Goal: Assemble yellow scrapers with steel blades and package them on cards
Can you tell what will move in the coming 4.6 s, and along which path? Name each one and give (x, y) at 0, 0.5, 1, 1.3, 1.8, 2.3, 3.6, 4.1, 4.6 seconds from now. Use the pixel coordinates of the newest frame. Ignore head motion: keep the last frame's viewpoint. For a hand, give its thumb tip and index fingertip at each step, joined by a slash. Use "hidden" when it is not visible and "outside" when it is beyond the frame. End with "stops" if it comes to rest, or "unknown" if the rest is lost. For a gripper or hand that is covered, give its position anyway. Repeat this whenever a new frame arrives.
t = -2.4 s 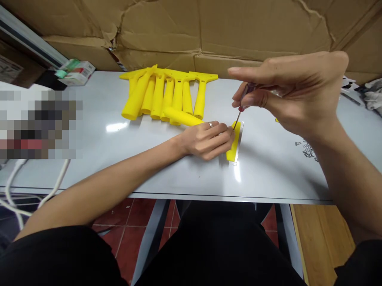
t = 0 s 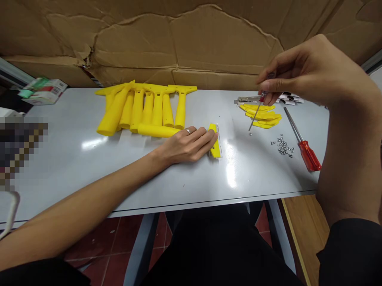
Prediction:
small clear-handled screwdriver: (261, 100) (252, 106) (245, 121) (249, 123) hidden hidden (240, 135) hidden hidden
left hand: (210, 137)/(214, 137) (207, 137)/(211, 137) (204, 133)/(214, 132) (205, 132)/(212, 130) (205, 134)/(212, 129) (202, 132)/(214, 123) (199, 131)/(211, 124) (206, 135)/(212, 134) (202, 134)/(212, 134)
right hand: (262, 90)/(260, 88) (249, 98)/(248, 100) (244, 132)/(240, 129) (249, 139)/(248, 132) (234, 132)/(233, 136) (215, 129)/(215, 129) (209, 129)/(213, 115) unknown

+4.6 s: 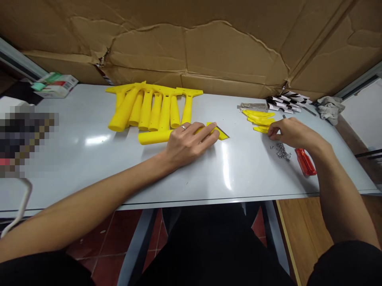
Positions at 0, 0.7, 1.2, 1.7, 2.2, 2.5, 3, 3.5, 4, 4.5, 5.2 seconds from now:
yellow scraper with steel blade: (181, 135) (197, 142) (197, 142) (197, 143) (197, 143) (197, 143) (190, 141) (190, 142) (183, 137) stops
small clear-handled screwdriver: hidden (243, 141) (244, 140) (244, 140) (241, 140) (240, 140) (270, 116) (262, 84) (231, 109) (228, 109) (234, 105)
left hand: (207, 136)/(216, 135) (215, 137)/(214, 131) (215, 139)/(216, 132) (215, 139)/(217, 133) (216, 139)/(219, 133) (216, 139)/(217, 134) (217, 143)/(218, 139) (214, 151)/(217, 153) (211, 144)/(211, 148) (209, 141)/(209, 146) (211, 139)/(212, 140)

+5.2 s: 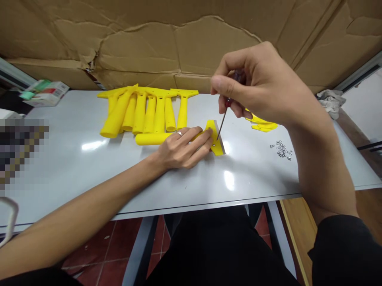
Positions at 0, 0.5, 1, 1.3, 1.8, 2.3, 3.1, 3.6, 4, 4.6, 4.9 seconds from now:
small clear-handled screwdriver: (227, 105) (221, 109) (216, 111) (210, 105) hidden (184, 119) (215, 126) (224, 128) (221, 129) (220, 125) (214, 127)
right hand: (208, 85)/(217, 102) (202, 99)/(214, 109) (198, 103)/(213, 108) (193, 82)/(206, 89) (183, 71)/(210, 75) (194, 88)/(190, 82) unknown

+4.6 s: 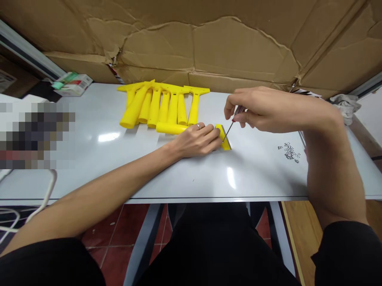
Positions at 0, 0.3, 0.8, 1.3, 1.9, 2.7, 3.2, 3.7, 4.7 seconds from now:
yellow scraper with steel blade: (192, 132) (191, 131) (191, 132) (189, 132) (189, 132) (189, 129) (178, 119) (186, 113) (180, 100)
small clear-handled screwdriver: hidden hidden hidden hidden hidden hidden (253, 116) (249, 129) (249, 129)
black and white packaging card: hidden hidden hidden hidden hidden hidden hidden (296, 94) (218, 133)
left hand: (220, 139)/(213, 140) (221, 140)/(212, 141) (220, 139)/(211, 142) (219, 136)/(210, 139) (218, 136)/(221, 132) (211, 129)/(223, 123) (203, 116)/(205, 110) (196, 90)/(194, 96) (175, 73)/(171, 77)
right hand: (239, 118)/(230, 119) (230, 115)/(230, 120) (238, 112)/(237, 119) (246, 108)/(240, 116) (240, 111)/(228, 121) (231, 108)/(234, 120) (244, 127)/(238, 120) (300, 94)/(303, 90) (234, 127)/(235, 120)

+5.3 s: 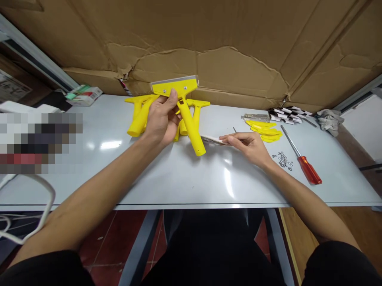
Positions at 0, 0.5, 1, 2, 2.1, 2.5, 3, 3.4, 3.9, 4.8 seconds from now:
yellow scraper with steel blade: (185, 110) (186, 114) (187, 106) (215, 126) (218, 126) (222, 133) (306, 117) (306, 143) (304, 145) (304, 145)
black and white packaging card: (214, 141) (211, 147) (220, 144) (226, 126) (226, 122) (212, 113) (306, 99) (301, 132) (297, 130) (298, 131)
left hand: (182, 89)/(178, 94) (184, 92)/(181, 99) (178, 85)/(182, 96) (209, 122)/(210, 105) (190, 119)/(205, 87) (210, 120)/(201, 108) (204, 120)/(204, 115) (206, 128)/(210, 129) (206, 134)/(213, 136) (214, 145)/(219, 147)
right hand: (226, 139)/(222, 141) (220, 158)/(217, 152) (234, 130)/(231, 141) (242, 124)/(230, 126) (244, 123)/(234, 124) (225, 145)/(232, 113) (298, 126)/(300, 103) (303, 142)/(301, 131) (300, 162)/(306, 154) (307, 156)/(305, 149)

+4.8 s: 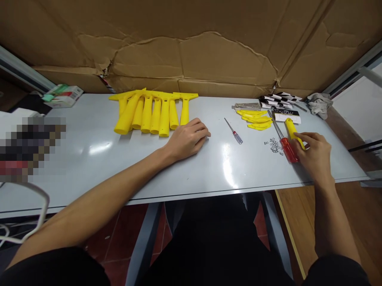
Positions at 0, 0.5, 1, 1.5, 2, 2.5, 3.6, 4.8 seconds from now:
yellow scraper handle: (185, 109) (185, 109) (186, 110) (198, 122) (210, 122) (203, 136) (199, 140) (195, 131)
steel blade: hidden hidden hidden hidden hidden hidden (241, 109) (218, 126)
left hand: (204, 137)/(210, 139) (202, 135)/(208, 136) (195, 122)/(188, 118) (202, 136)/(202, 122) (193, 128)/(201, 119) (211, 140)/(218, 129) (208, 140)/(213, 134) (213, 135)/(209, 131)
right hand: (296, 141)/(294, 134) (297, 138)/(293, 132) (236, 121)/(232, 121) (231, 135)/(229, 129) (233, 121)/(232, 118) (228, 133)/(222, 135) (240, 115)/(234, 111) (231, 126)/(238, 125)

